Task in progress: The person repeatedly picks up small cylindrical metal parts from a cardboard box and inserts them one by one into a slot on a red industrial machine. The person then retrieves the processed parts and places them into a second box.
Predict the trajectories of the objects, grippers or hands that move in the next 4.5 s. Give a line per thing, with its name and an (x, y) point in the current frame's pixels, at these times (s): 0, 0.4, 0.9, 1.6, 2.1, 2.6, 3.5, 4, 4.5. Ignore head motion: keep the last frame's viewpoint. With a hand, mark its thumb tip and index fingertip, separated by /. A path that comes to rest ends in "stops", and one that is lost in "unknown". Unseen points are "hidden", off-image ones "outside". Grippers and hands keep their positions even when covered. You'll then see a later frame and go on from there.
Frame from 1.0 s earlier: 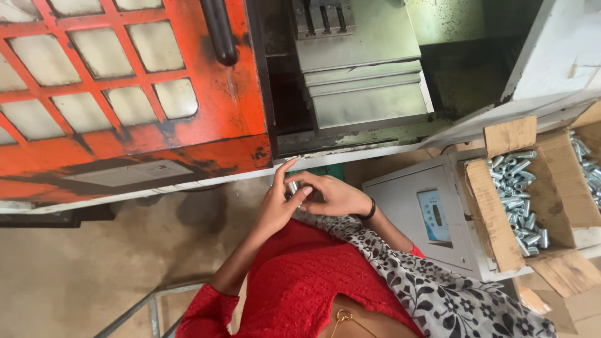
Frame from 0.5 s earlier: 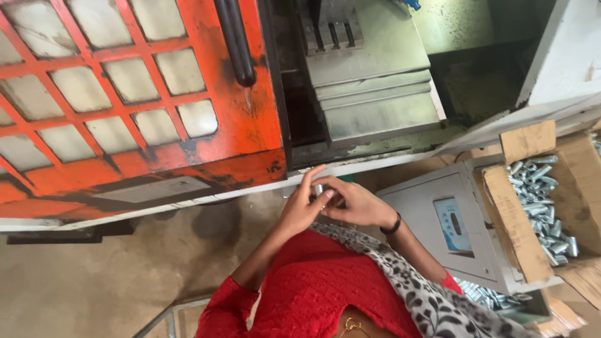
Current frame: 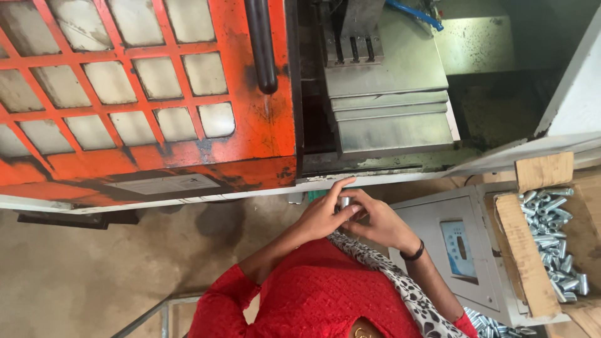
small silver metal cylinder: (344, 202) (345, 202) (347, 214) (337, 168) (383, 74) hidden hidden hidden hidden
small silver metal cylinder: hidden hidden hidden (382, 183) (383, 98) outside outside outside outside
left hand: (356, 209)/(354, 177) (357, 208)/(352, 175) (346, 198)/(351, 191) (337, 157)/(350, 156) (374, 78)/(381, 71) (344, 70)/(347, 60) (347, 84)/(354, 63) (350, 84)/(358, 64) (354, 83)/(360, 64)
right hand: (346, 226)/(339, 196) (343, 226)/(340, 194) (347, 216)/(351, 204) (389, 184)/(381, 177) (388, 101)/(384, 94) outside outside outside outside

